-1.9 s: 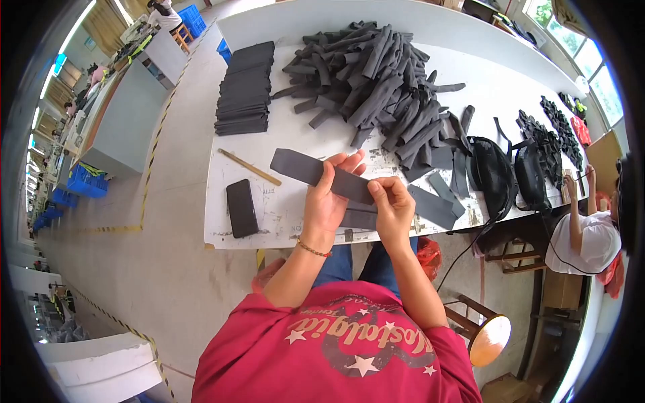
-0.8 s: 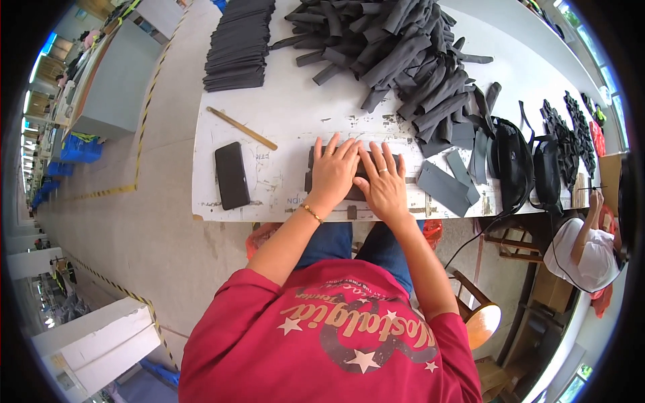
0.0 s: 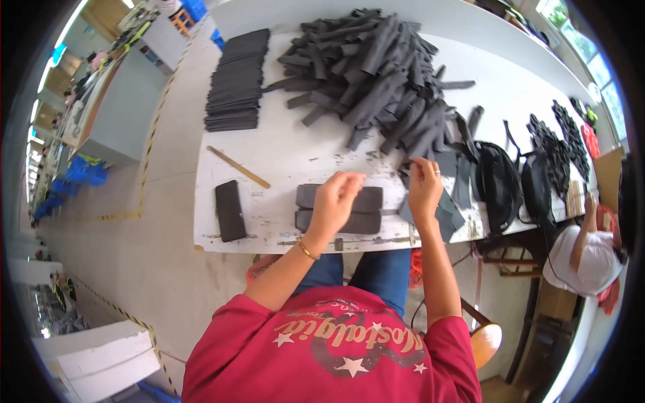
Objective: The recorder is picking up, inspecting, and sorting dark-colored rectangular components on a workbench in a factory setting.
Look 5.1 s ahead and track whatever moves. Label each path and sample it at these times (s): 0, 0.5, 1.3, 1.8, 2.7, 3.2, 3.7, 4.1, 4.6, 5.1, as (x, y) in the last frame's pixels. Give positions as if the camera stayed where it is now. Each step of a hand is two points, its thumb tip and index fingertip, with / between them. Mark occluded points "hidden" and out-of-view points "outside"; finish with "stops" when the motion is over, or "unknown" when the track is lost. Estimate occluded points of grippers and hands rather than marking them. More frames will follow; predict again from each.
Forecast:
dark gray fabric sleeve: hidden (374, 165) (329, 164) (330, 165) (330, 167) (333, 169) (306, 165) (305, 169) (311, 174) (311, 179)
flat black rectangular insert: (435, 213) (426, 210) (399, 211) (402, 207) (391, 210) (405, 206) (363, 210) (358, 202) (372, 200) hidden
left hand: (360, 179)/(362, 180) (380, 178)/(386, 173) (323, 155)/(338, 155) (338, 167)/(345, 154) (338, 161)/(345, 155) (345, 168)/(350, 156) (350, 177)/(363, 173) (339, 175)/(358, 179) (312, 155)/(331, 148) (332, 173)/(352, 172)
right hand: (414, 167)/(415, 163) (420, 225)/(426, 213) (390, 220)/(405, 210) (395, 221)/(407, 195) (384, 220)/(391, 201) (391, 210)/(388, 198) (358, 219)/(367, 204) (357, 221)/(360, 212) (372, 220)/(378, 214) (362, 214)/(366, 211)

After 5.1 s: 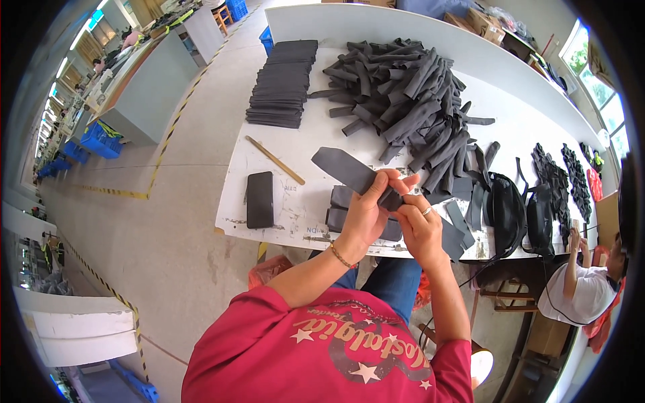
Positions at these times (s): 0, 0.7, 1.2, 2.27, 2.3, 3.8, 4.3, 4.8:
dark gray fabric sleeve: (358, 176) (355, 171) (372, 188) hidden hidden hidden hidden hidden
dark gray fabric sleeve: hidden hidden hidden hidden hidden (383, 170) (370, 151) (359, 157)
flat black rectangular insert: hidden hidden hidden (440, 235) (438, 235) (436, 207) (401, 208) (391, 201)
left hand: (379, 173)/(395, 176) (373, 166)/(397, 166) (350, 162)/(367, 159) (435, 175)/(427, 170) (434, 175)/(425, 170) (401, 182)/(398, 167) (401, 173)/(408, 173) (390, 168)/(403, 171)
right hand: (395, 215)/(401, 211) (383, 197)/(392, 199) (411, 203)/(412, 204) (431, 243)/(439, 233) (429, 243)/(437, 234) (417, 207)/(427, 191) (396, 222)/(412, 207) (386, 211)/(396, 203)

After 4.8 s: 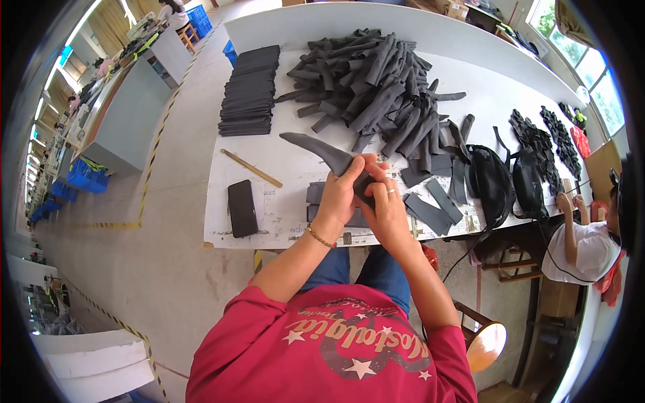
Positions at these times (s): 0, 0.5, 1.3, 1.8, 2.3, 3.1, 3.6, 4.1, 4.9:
dark gray fabric sleeve: (326, 152) (334, 161) (322, 166) (328, 167) (327, 169) (335, 177) (345, 194) (357, 196) (357, 196)
flat black rectangular insert: (365, 189) (382, 192) (370, 196) hidden hidden hidden hidden hidden hidden
flat black rectangular insert: hidden hidden hidden hidden hidden hidden hidden (422, 212) (411, 196)
left hand: (357, 158)/(371, 159) (343, 148)/(360, 151) (340, 156)/(356, 153) (337, 157)/(352, 150) (341, 162)/(357, 158) (331, 162)/(352, 153) (313, 180)/(312, 177) (389, 143)/(387, 139) (364, 147)/(367, 149)
right hand: (362, 200)/(370, 190) (381, 208)/(389, 197) (372, 209)/(376, 201) (373, 205)/(378, 199) (369, 204)/(373, 199) (382, 190)/(383, 193) (379, 187)/(383, 190) (421, 219)/(428, 211) (402, 211)/(418, 202)

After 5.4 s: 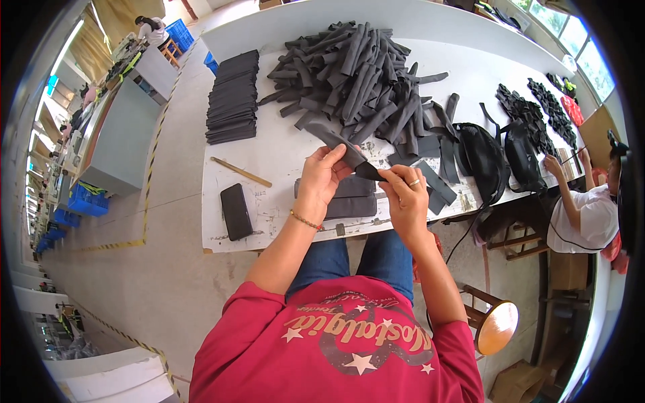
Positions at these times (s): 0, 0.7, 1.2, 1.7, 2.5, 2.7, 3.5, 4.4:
dark gray fabric sleeve: (332, 139) (302, 135) (316, 150) (320, 157) (318, 158) (324, 160) (332, 187) (348, 183)
flat black rectangular insert: (381, 175) (364, 178) (364, 177) hidden hidden hidden hidden hidden
left hand: (341, 144)/(342, 146) (347, 143)/(363, 147) (351, 156)/(370, 157) (331, 147)/(349, 143) (321, 145)/(338, 136) (332, 149)/(349, 141) (307, 180)/(302, 176) (360, 127)/(360, 129)
right hand: (384, 186)/(384, 172) (368, 192)/(372, 170) (360, 193)/(365, 178) (365, 187)/(370, 182) (361, 174)/(368, 177) (381, 168)/(380, 167) (361, 179)/(367, 181) (419, 192)/(424, 183)

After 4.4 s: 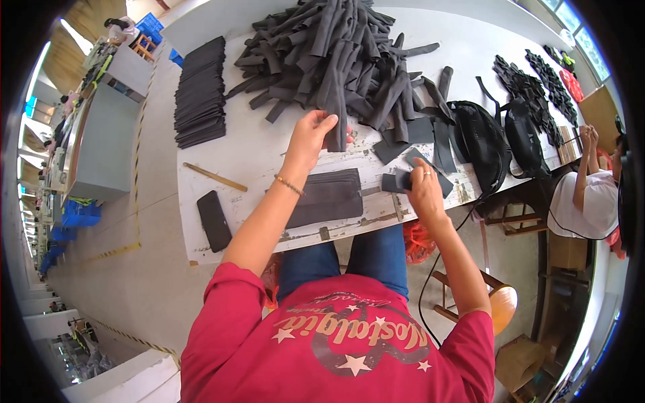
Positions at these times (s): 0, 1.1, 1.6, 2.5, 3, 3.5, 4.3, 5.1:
dark gray fabric sleeve: (336, 109) (298, 150) (281, 156) (287, 166) (286, 167) (256, 171) (314, 189) (329, 184)
flat black rectangular insert: (411, 181) (374, 191) (335, 196) hidden hidden hidden hidden hidden
left hand: (335, 117)/(336, 118) (312, 160)/(310, 153) (321, 167)/(339, 164) (287, 165)/(306, 153) (291, 167)/(307, 153) (242, 164)/(260, 144) (267, 186)/(267, 182) (356, 119)/(353, 116)
right hand: (409, 183)/(415, 173) (352, 193)/(352, 178) (332, 201)/(335, 187) (333, 201)/(336, 200) (329, 198)/(332, 196) (374, 177)/(374, 171) (346, 182)/(352, 181) (402, 192)/(406, 178)

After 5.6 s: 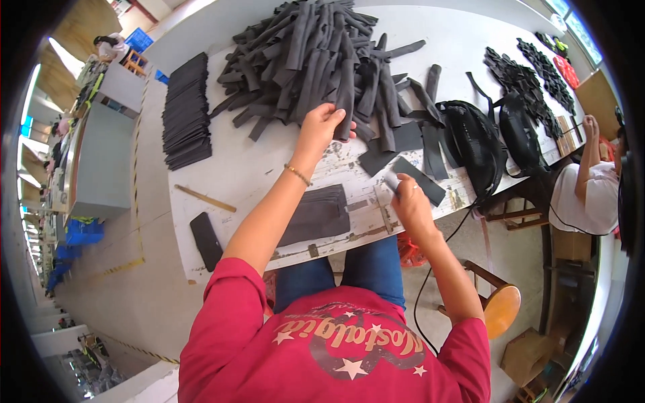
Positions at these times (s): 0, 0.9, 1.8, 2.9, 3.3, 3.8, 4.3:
dark gray fabric sleeve: (346, 99) (277, 171) (245, 202) (249, 207) (247, 210) (250, 204) (263, 212)
flat black rectangular insert: (400, 187) (346, 228) (302, 233) hidden hidden hidden hidden
left hand: (344, 110)/(346, 115) (282, 177)/(300, 168) (284, 193)/(298, 186) (249, 202)/(270, 184) (256, 204)/(274, 188) (255, 193)/(278, 174) (258, 203)/(278, 182)
right hand: (398, 193)/(402, 185) (333, 223)/(340, 205) (307, 226)/(313, 213) (316, 229)/(318, 228) (305, 228)/(305, 228) (300, 223)/(306, 217) (326, 209)/(324, 210)

